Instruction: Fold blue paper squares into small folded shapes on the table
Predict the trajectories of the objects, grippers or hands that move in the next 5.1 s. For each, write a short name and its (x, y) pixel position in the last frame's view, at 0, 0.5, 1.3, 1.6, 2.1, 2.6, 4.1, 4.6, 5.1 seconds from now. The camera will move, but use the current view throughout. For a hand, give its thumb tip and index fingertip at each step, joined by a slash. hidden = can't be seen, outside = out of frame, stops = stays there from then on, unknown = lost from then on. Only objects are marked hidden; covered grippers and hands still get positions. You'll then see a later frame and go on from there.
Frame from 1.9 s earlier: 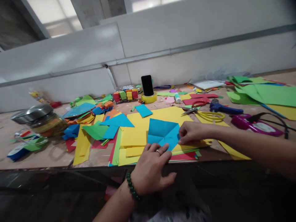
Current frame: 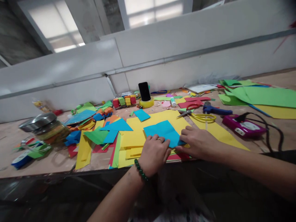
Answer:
blue folded paper square: (163, 133) (159, 133) (156, 133) stops
left hand: (172, 150)/(169, 146) (165, 156)/(160, 148) (162, 158)/(159, 154) (162, 158)/(159, 154) (162, 159)/(161, 151) (161, 158)/(161, 148) (161, 158)/(162, 150) stops
right hand: (176, 147)/(183, 143) (178, 146)/(167, 142) (167, 138)/(168, 140) (161, 136)/(169, 137) (162, 136)/(168, 137) (162, 136)/(168, 137) (161, 135)/(167, 136) (162, 140)/(161, 139) (165, 141)/(166, 134)

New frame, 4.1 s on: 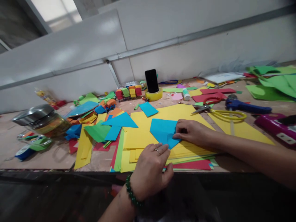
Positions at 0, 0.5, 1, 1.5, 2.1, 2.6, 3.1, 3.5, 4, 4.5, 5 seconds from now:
blue folded paper square: (165, 132) (165, 130) (165, 132) (168, 132) (163, 132) (173, 133) (175, 134) (173, 133) (169, 132) (167, 132) (166, 131)
left hand: (172, 164)/(173, 153) (174, 165)/(173, 154) (173, 165)/(173, 155) (172, 165)/(169, 160) (171, 165)/(169, 162) (169, 161)/(165, 163) (176, 155)/(172, 141) (177, 161)/(172, 148) (174, 165)/(171, 153) (175, 168)/(171, 152) (174, 168)/(171, 146)
right hand: (172, 135)/(179, 136) (173, 141)/(172, 140) (177, 142)/(177, 134) (186, 130)/(186, 125) (172, 146)/(177, 144) (184, 123)/(182, 117) (197, 152)/(184, 142) (193, 144)/(181, 141) (181, 142)/(181, 143) (172, 134)/(179, 136) (173, 134)/(178, 136)

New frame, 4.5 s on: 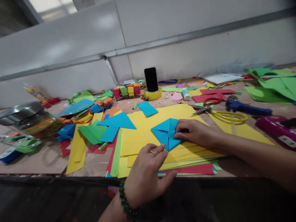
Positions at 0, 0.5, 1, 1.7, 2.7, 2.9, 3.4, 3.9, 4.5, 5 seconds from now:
left hand: (176, 173)/(171, 155) (175, 172)/(171, 148) (174, 172)/(172, 154) (173, 169)/(174, 156) (174, 172)/(171, 168) (174, 171)/(169, 170) (173, 169)/(167, 173) (171, 170)/(169, 164) (164, 146)/(159, 142) (164, 151)/(168, 149)
right hand: (172, 136)/(179, 138) (173, 135)/(179, 138) (173, 135)/(179, 137) (173, 135)/(177, 135) (187, 137)/(191, 138) (192, 132)/(196, 132) (189, 134)/(194, 133) (177, 142)/(187, 139) (197, 136)/(189, 137) (188, 144)/(172, 141)

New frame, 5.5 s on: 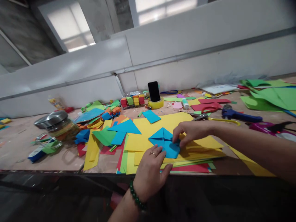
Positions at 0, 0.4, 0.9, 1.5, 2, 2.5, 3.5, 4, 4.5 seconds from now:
left hand: (171, 163)/(168, 153) (170, 164)/(170, 155) (169, 164)/(169, 157) (170, 166)/(169, 158) (170, 167)/(169, 157) (170, 166)/(169, 157) (167, 166)/(170, 160) (176, 170)/(170, 165) (179, 170)/(173, 160)
right hand: (181, 148)/(175, 145) (174, 145)/(175, 146) (169, 143)/(174, 143) (170, 143)/(174, 143) (169, 140)/(175, 143) (170, 141)/(174, 142) (169, 141)/(174, 142) (170, 141)/(174, 142) (172, 146)/(166, 130)

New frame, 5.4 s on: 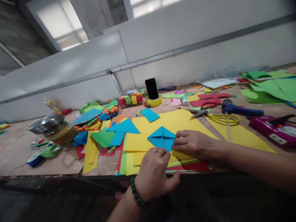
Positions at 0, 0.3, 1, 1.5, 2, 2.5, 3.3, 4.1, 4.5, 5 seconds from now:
blue folded paper square: (162, 139) (164, 139) (164, 141) (164, 139) (165, 140) (166, 141) (163, 130) (160, 131) (152, 97) (156, 107)
left hand: (178, 172)/(172, 164) (175, 173)/(172, 160) (179, 170)/(167, 165) (163, 151)/(168, 148) (167, 150)/(167, 144) (156, 133)/(158, 127) (153, 131)/(159, 128) (154, 135)/(156, 138) (148, 106)/(152, 107) (155, 114)/(157, 111)
right hand: (177, 151)/(173, 153) (187, 141)/(184, 146) (184, 138)/(179, 139) (172, 142)/(172, 140) (185, 133)/(181, 130) (175, 134)/(167, 131) (176, 138)/(168, 139) (168, 130)/(166, 133) (162, 107)/(160, 95) (161, 111)/(161, 115)

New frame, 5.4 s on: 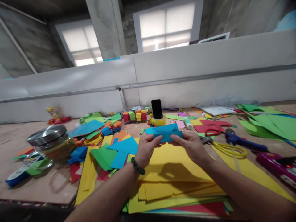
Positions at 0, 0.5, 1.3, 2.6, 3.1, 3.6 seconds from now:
blue folded paper square: (166, 133) (167, 134) (167, 137) (162, 140) (152, 142) (165, 158)
left hand: (164, 136)/(165, 139) (165, 137)/(154, 123) (163, 136)/(161, 139) (153, 130)/(158, 132) (160, 135)/(165, 136) (173, 159)/(177, 164)
right hand: (170, 136)/(170, 137) (172, 135)/(177, 120) (171, 139)/(168, 134) (172, 145)/(166, 141) (169, 155)/(164, 152) (170, 150)/(168, 150)

